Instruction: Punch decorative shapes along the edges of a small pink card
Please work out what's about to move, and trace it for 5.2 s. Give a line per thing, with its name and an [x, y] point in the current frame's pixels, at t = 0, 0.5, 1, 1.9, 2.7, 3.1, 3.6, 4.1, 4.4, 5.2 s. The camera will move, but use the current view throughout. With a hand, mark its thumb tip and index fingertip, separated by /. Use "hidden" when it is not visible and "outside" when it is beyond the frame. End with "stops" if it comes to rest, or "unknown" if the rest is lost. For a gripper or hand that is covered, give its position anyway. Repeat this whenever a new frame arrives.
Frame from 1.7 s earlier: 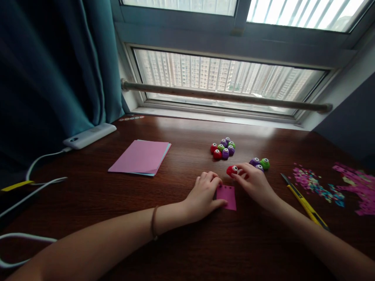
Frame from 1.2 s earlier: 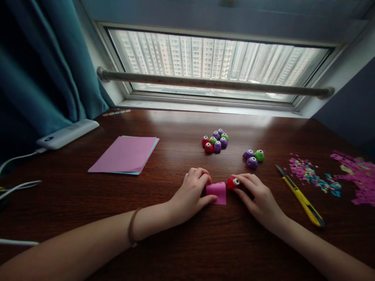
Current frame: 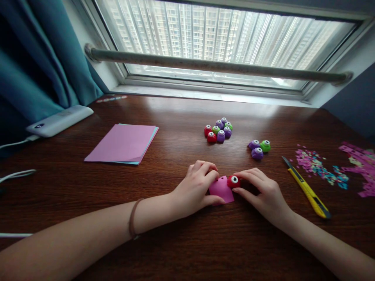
small pink card: [221, 190] [226, 191] [226, 191] [226, 193] [224, 191] [224, 191] [227, 196] [227, 197] [227, 196] [223, 191]
left hand: [225, 202]/[219, 181] [226, 205]/[225, 183] [226, 203]/[227, 180] [226, 203]/[228, 175] [225, 200]/[222, 169] [225, 199]/[223, 171] [228, 201]/[237, 179] [219, 194]/[239, 180] [219, 192]/[239, 181] [222, 190]/[222, 171]
right hand: [236, 188]/[236, 178] [236, 190]/[237, 182] [237, 189]/[234, 179] [237, 188]/[232, 179] [236, 189]/[233, 177] [237, 189]/[232, 177] [237, 197]/[234, 188] [237, 194]/[234, 193] [240, 194]/[234, 192] [237, 188]/[231, 170]

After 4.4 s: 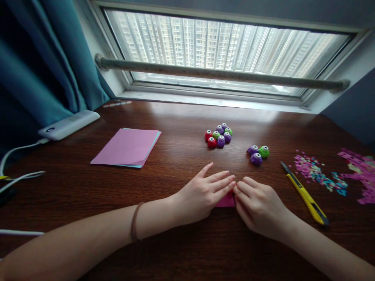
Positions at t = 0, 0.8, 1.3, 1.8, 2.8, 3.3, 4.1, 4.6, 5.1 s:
small pink card: [226, 201] [222, 195] [224, 199] [221, 199] [221, 193] [224, 187] [225, 193] [225, 193] [229, 194]
red craft punch: hidden [230, 187] [232, 188] [232, 188] [243, 177] [251, 166] stops
left hand: [218, 196]/[238, 186] [221, 194]/[221, 175] [219, 189]/[214, 187] [216, 185]/[213, 186] [216, 180]/[211, 180] [217, 180]/[213, 180] [220, 183]/[213, 180] [233, 213]/[230, 213] [227, 207]/[225, 215]
right hand: [239, 199]/[233, 197] [236, 193]/[231, 175] [237, 193]/[229, 184] [237, 194]/[231, 183] [244, 183]/[243, 175] [249, 168]/[253, 162] [234, 195]/[235, 199] [234, 205]/[233, 207] [231, 209]/[231, 213]

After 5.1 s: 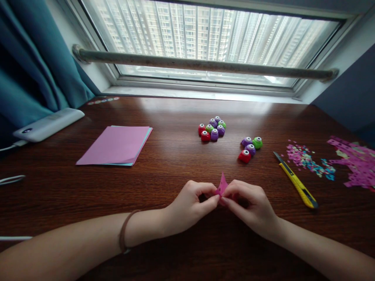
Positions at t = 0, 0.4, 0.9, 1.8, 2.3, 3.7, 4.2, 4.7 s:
small pink card: [222, 186] [222, 190] [224, 187] [218, 190] [223, 183] [216, 189] [218, 197] [219, 197]
left hand: [221, 198]/[219, 206] [220, 197]/[222, 205] [214, 186]/[218, 197] [203, 181]/[205, 194] [214, 187]/[221, 201] [210, 180]/[205, 190] [208, 183]/[206, 179] [214, 203]/[222, 187]
right hand: [224, 200]/[225, 204] [224, 199]/[224, 202] [271, 149]/[275, 153] [300, 148]/[299, 147] [235, 200]/[236, 192] [241, 167]/[237, 160] [244, 160]/[241, 153] [224, 148]/[219, 138]

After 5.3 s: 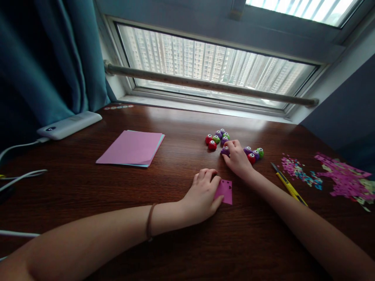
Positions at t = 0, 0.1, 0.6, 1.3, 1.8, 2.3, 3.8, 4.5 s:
purple craft punch: [226, 152] [227, 153] [240, 181] [237, 186] [235, 190] [232, 190] stops
right hand: [225, 153]/[223, 148] [229, 155]/[226, 149] [244, 187]/[239, 176] [242, 193]/[237, 182] [238, 197]/[236, 186] [239, 196]/[234, 185] [239, 194]/[232, 183] [238, 195]/[231, 182]

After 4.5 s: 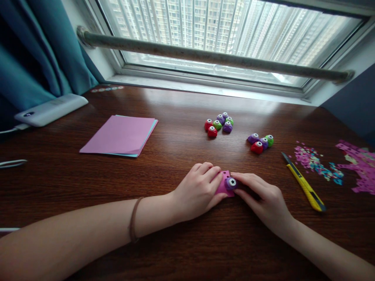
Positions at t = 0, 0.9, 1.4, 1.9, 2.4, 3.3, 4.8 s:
small pink card: [224, 184] [220, 185] [220, 185] [220, 185] [231, 195] [228, 192] [225, 185]
purple craft punch: [230, 184] [231, 185] [231, 185] [231, 185] [236, 191] [236, 189] [275, 159]
left hand: [227, 195]/[226, 175] [228, 265]/[215, 263] outside/[215, 275] [229, 242]/[239, 239] [224, 197]/[238, 181] [222, 191]/[237, 174] [223, 192]/[226, 174]
right hand: [239, 191]/[232, 177] outside/[207, 259] [234, 275]/[216, 271] [246, 244]/[233, 205] [235, 197]/[233, 190] [239, 190]/[232, 179] [236, 182]/[233, 183]

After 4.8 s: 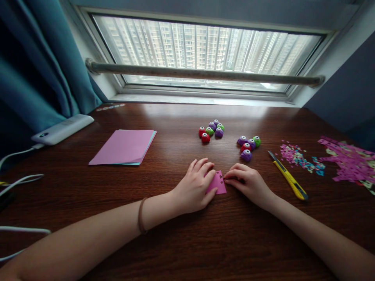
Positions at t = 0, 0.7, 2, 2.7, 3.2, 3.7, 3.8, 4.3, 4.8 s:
red craft punch: [205, 138] [205, 138] [205, 138] [205, 138] [205, 138] [207, 139] [209, 140] [231, 176] [231, 180]
right hand: [228, 180]/[225, 181] [232, 177]/[233, 180] [280, 140]/[279, 139] [216, 150]/[218, 151] [214, 136]/[212, 136] [207, 143]/[203, 139] [210, 144]/[206, 142] [232, 181]/[228, 175] [234, 185]/[230, 178]

